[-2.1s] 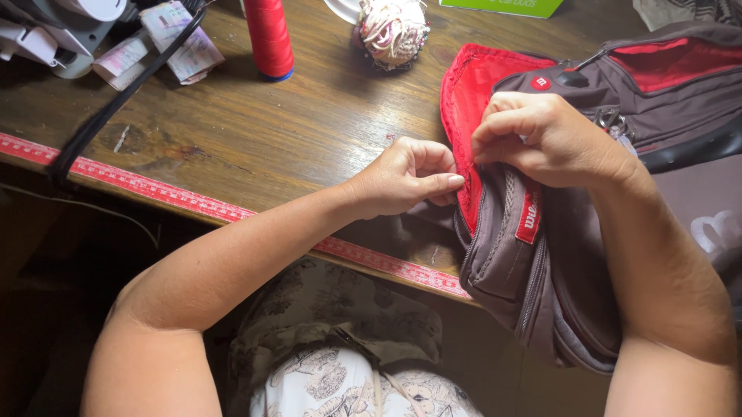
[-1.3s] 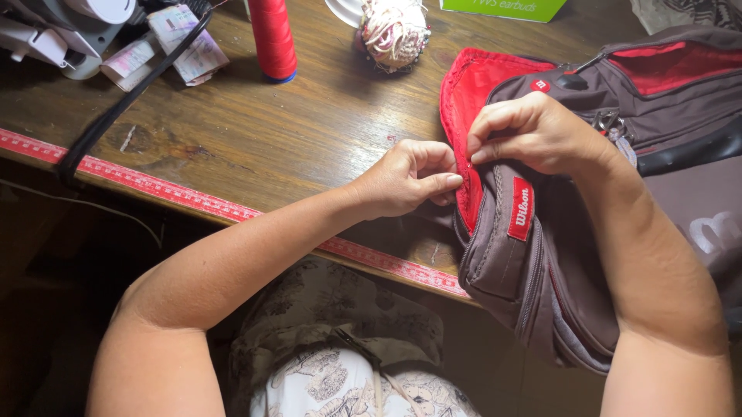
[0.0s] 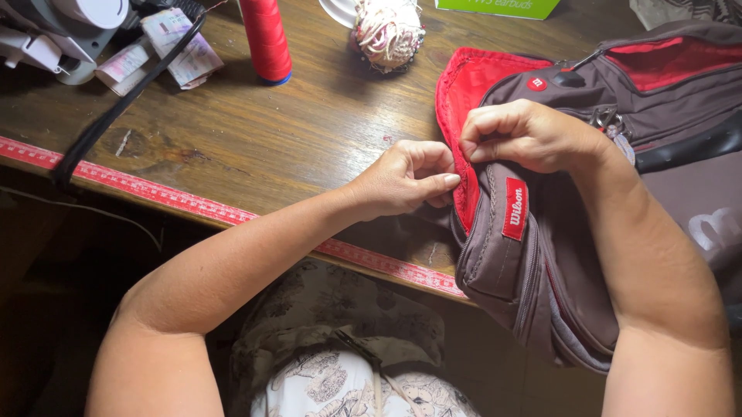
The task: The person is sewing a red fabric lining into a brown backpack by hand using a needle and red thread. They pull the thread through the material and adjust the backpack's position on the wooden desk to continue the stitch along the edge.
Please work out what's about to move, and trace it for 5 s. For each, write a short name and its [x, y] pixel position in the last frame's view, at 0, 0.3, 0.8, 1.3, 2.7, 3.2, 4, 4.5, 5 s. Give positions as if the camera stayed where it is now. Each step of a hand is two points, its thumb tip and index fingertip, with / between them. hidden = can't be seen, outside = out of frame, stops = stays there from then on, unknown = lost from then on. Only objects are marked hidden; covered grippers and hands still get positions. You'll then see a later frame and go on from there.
sewing needle with red thread: [467, 161] [466, 162] [467, 162] [462, 174] [510, 170] [494, 169] [473, 169] stops
left hand: [458, 180]/[460, 182] [457, 181]/[459, 184] [456, 180]/[458, 183] [454, 182]/[457, 184] [454, 153]/[438, 178] [454, 157]/[449, 179] [459, 163]/[441, 181] stops
right hand: [468, 158]/[471, 162] [466, 161]/[471, 163] [467, 159]/[470, 161] [457, 178]/[459, 166] [593, 197]/[545, 195] unknown

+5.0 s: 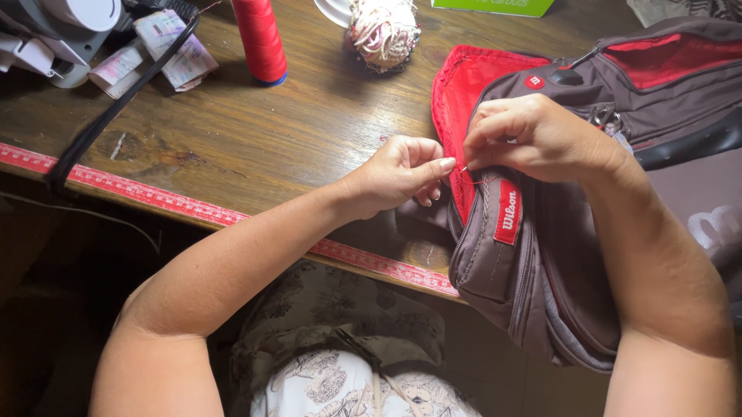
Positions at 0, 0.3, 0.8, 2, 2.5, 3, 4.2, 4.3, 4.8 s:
sewing needle with red thread: [466, 168] [464, 168] [459, 172] [430, 179] [506, 148] [604, 107] [470, 174] stops
left hand: [455, 163]/[441, 180] [454, 163]/[442, 180] [451, 164]/[447, 178] [452, 163]/[432, 183] [451, 165]/[450, 177] [460, 182]/[445, 189] [456, 186]/[447, 190] [453, 187]/[452, 187] [450, 187]/[453, 185]
right hand: [468, 166]/[470, 160] [467, 165]/[471, 159] [459, 170]/[465, 166] [452, 185]/[438, 194] unknown

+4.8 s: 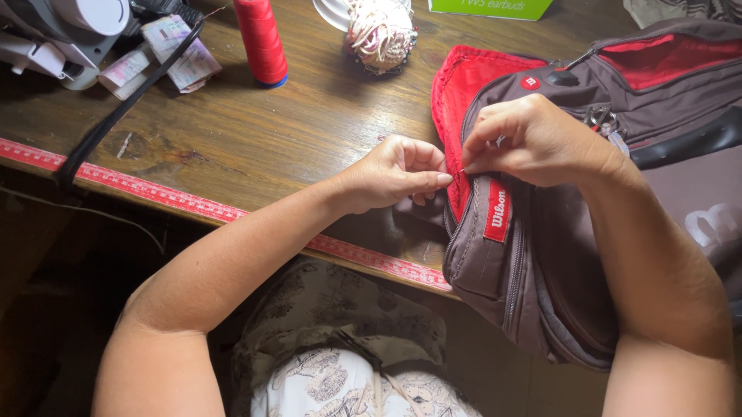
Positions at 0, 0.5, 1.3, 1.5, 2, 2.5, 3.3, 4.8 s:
sewing needle with red thread: [461, 171] [458, 177] [448, 184] [436, 185] [621, 194] [484, 148] [469, 159] [685, 137]
right hand: [459, 168]/[467, 165] [460, 174]/[464, 169] [449, 184]/[450, 175] [462, 178]/[444, 182] [686, 187]/[659, 224] [494, 148]/[491, 150] [480, 164]/[479, 165] outside/[726, 99]

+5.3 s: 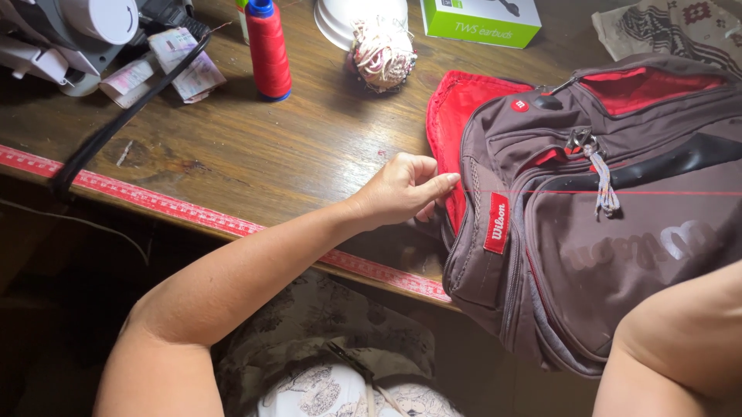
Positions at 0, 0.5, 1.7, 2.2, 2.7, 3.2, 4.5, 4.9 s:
brown backpack with red lining: [591, 208] [596, 219] [589, 213] [587, 214] [598, 223] [592, 219] [573, 218] [570, 217]
sewing needle with red thread: [678, 194] [701, 232] [480, 227] [495, 214] [508, 219] [500, 218] [480, 219] [476, 208]
left hand: [453, 180]/[443, 201] [447, 169]/[423, 189] [469, 234]/[471, 210] [460, 212]/[445, 218] [461, 215]/[453, 206] [472, 228]/[458, 204] [472, 223]/[465, 217] [471, 218]/[460, 215]

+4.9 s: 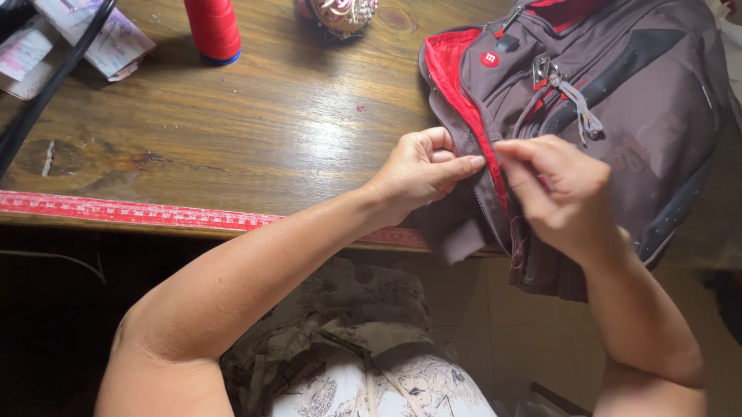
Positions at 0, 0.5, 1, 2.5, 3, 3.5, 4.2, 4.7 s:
brown backpack with red lining: [580, 141] [582, 139] [582, 138] [591, 133] [615, 134] [616, 128] [604, 137] [596, 138]
sewing needle with red thread: [494, 148] [501, 169] [496, 170] [659, 219] [645, 217] [631, 215] [464, 193] [472, 188]
left hand: [479, 160]/[466, 160] [484, 166]/[457, 160] [483, 167]/[463, 155] [469, 167]/[458, 154] [494, 181]/[497, 178] [490, 168]/[480, 181] [480, 189]/[483, 184] [486, 163]/[480, 166]
right hand: [507, 159]/[500, 151] [516, 162]/[511, 162] [509, 167]/[502, 169] [654, 192]/[645, 183] unknown

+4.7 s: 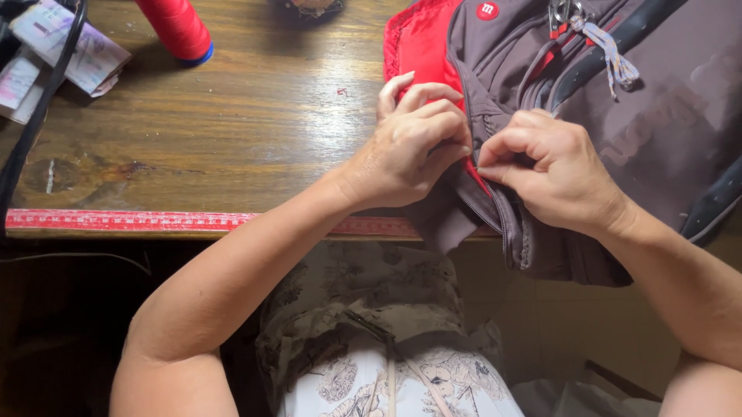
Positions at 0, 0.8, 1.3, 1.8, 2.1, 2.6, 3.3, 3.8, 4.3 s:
brown backpack with red lining: [597, 107] [609, 100] [631, 84] [640, 89] [633, 80] [651, 67] [615, 29] [591, 9] [553, 29]
sewing needle with red thread: [477, 169] [506, 154] [550, 149] [551, 148] [559, 147] [559, 147] [559, 147] [559, 147] [512, 143]
left hand: [466, 148]/[460, 151] [477, 163]/[470, 153] [530, 152]/[522, 142] [529, 148]/[520, 141] [535, 136]/[521, 134] [549, 201]/[547, 188] [530, 116]/[503, 137] [521, 103]/[489, 132] [501, 100]/[463, 120]
right hand: [480, 165]/[484, 166] [497, 162]/[503, 157] [534, 152]/[547, 151] [550, 144]/[560, 145] [536, 162]/[563, 125] [628, 209]/[673, 166] [560, 132]/[568, 119] [526, 114]/[534, 97] [505, 129]/[534, 105]

